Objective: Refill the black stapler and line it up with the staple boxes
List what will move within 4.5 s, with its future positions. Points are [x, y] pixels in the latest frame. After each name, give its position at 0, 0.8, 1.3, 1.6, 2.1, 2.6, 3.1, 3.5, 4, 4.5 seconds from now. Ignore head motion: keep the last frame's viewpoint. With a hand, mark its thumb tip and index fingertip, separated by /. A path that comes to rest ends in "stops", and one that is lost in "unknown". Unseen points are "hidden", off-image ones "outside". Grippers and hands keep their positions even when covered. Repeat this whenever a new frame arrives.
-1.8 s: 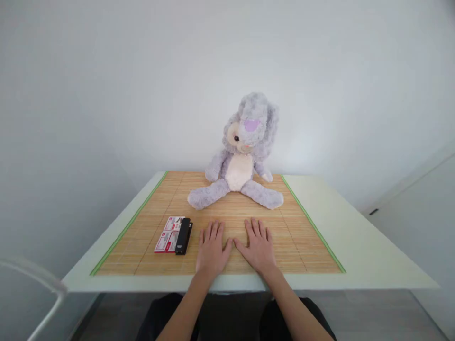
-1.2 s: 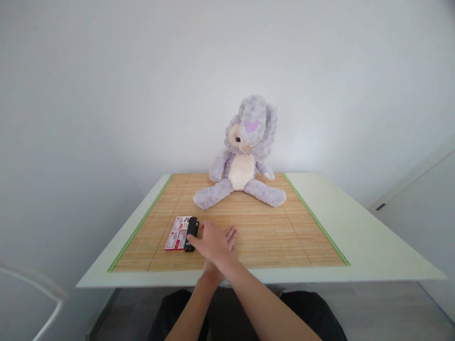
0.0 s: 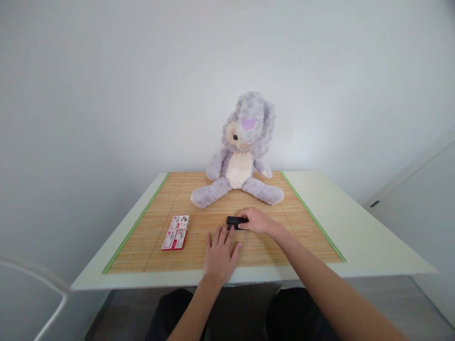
black stapler: [238, 223] [249, 223] stops
red and white staple box: [179, 240] [179, 240] [179, 240] [185, 239] [242, 243] [243, 243] [244, 243] [234, 244] [242, 242] [244, 242]
left hand: [238, 244]/[236, 227] [236, 245]/[235, 226] [214, 244]/[215, 230] [189, 247]/[190, 235] [240, 249]/[242, 238] [235, 253]/[234, 239] [233, 251]/[232, 240] [234, 251]/[232, 240] [233, 251]/[232, 240] [239, 251]/[239, 240]
right hand: [238, 227]/[237, 223] [272, 217]/[270, 214] [282, 225]/[282, 211] [281, 233]/[280, 224] [252, 240]/[251, 248] [250, 251]/[249, 239] [249, 244]/[246, 239] [241, 242]/[239, 245] [255, 242]/[254, 240] [252, 249]/[250, 244]

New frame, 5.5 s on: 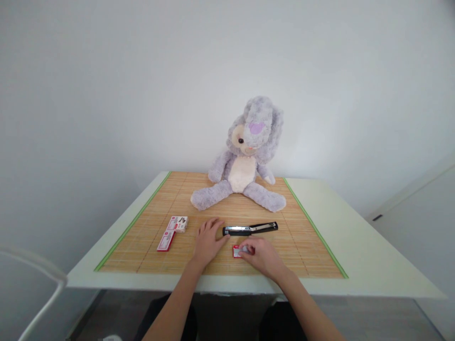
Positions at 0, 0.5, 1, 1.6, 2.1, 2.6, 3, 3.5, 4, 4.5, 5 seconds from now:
black stapler: [250, 229] [250, 237] [250, 237] [250, 237] [253, 238] [250, 237] [242, 236] [238, 236] [256, 238] [250, 244] [249, 244]
red and white staple box: [240, 251] [240, 251] [240, 251] [240, 251] [240, 251] [240, 251] [240, 251] [240, 251] [240, 251] [235, 250] [228, 249]
left hand: [228, 236]/[225, 224] [231, 244]/[231, 235] [230, 245]/[231, 235] [231, 245]/[231, 235] [231, 244]/[231, 235] [232, 244]/[231, 236] [232, 244]/[231, 236] [232, 245]/[231, 235] [228, 239]/[230, 228] [235, 258]/[240, 239] [233, 265]/[232, 236]
right hand: [242, 253]/[241, 252] [240, 237]/[238, 236] [240, 238]/[239, 237] [242, 239]/[241, 240] [272, 231]/[274, 225] [266, 228]/[264, 224] [240, 233]/[242, 230] [240, 241]/[238, 235] [257, 243]/[258, 238] [253, 264]/[253, 243] [251, 265]/[253, 247]

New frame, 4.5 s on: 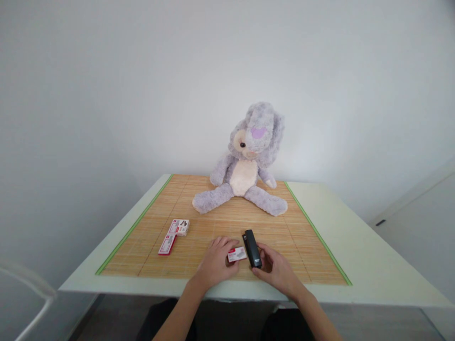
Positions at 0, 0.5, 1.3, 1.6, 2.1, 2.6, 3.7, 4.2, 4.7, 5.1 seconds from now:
red and white staple box: [174, 226] [174, 226] [174, 226] [174, 226] [174, 226] [174, 226] [213, 238] [238, 253] stops
left hand: [236, 263]/[241, 243] [235, 269]/[234, 240] [245, 272]/[242, 247] [243, 272]/[242, 247] [246, 273]/[242, 246] [241, 266]/[234, 233] [214, 243]/[208, 232] [236, 251]/[230, 244] [237, 253]/[239, 257] [237, 254]/[239, 259]
right hand: [255, 269]/[254, 247] [253, 270]/[254, 251] [252, 269]/[252, 252] [252, 270]/[253, 253] [251, 269]/[252, 251] [252, 271]/[254, 251] [252, 270]/[253, 248] [250, 271]/[253, 251] [247, 268]/[256, 260] [246, 268]/[255, 259]

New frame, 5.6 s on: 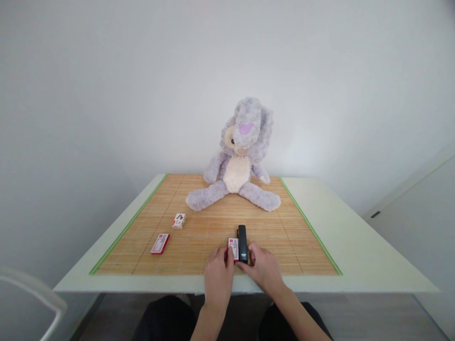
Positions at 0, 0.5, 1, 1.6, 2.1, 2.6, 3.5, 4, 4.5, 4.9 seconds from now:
red and white staple box: [160, 243] [161, 242] [208, 244] [232, 248] stops
small white box with black picture: [179, 221] [179, 221] [179, 221] [179, 221] [179, 221] [179, 221] [192, 223] [226, 231] [229, 230] [232, 230]
left hand: [230, 250]/[233, 253] [181, 244]/[176, 239] [209, 245]/[203, 238] [227, 248]/[230, 245] [232, 252]/[233, 247] [231, 251]/[232, 248] [193, 221]/[190, 221] [224, 227]/[221, 226] [228, 227]/[224, 224] [232, 228]/[228, 225]
right hand: [240, 263]/[250, 256] [239, 265]/[250, 255] [239, 264]/[249, 254] [240, 262]/[247, 246] [239, 261]/[244, 254] [239, 260]/[245, 253] [238, 261]/[249, 237] [238, 261]/[246, 244] stops

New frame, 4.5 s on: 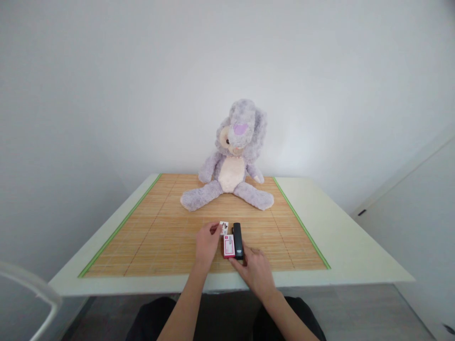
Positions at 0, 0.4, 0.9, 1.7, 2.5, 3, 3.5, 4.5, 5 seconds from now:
black stapler: [238, 241] [238, 241] [238, 242] [238, 241] [258, 239] [295, 237] [297, 238] [280, 233] [281, 233]
red and white staple box: [229, 245] [229, 245] [229, 246] [230, 245] [251, 243] [289, 242] [284, 240] [272, 235] [272, 235]
small white box with black picture: [223, 228] [227, 229] [227, 229] [228, 229] [246, 228] [280, 228] [275, 226] [266, 222] [266, 222]
left hand: [222, 226]/[219, 223] [226, 227]/[223, 225] [221, 231]/[223, 227] [226, 239]/[226, 231] [258, 248]/[245, 229] [305, 255]/[281, 228] unknown
right hand: [233, 258]/[240, 240] [233, 259]/[240, 241] [231, 261]/[241, 241] [232, 258]/[241, 241] [258, 256]/[260, 249] [300, 256]/[301, 256] [299, 256]/[302, 256] [279, 249]/[281, 244] [278, 247]/[281, 242]

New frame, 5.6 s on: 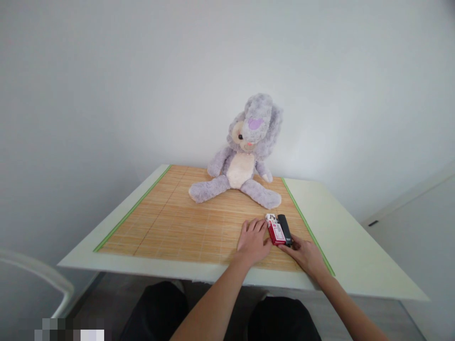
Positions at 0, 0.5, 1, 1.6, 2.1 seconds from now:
left hand: [273, 240]/[273, 223] [274, 239]/[271, 222] [274, 239]/[271, 222] [273, 239]/[271, 222] [259, 234]/[258, 219]

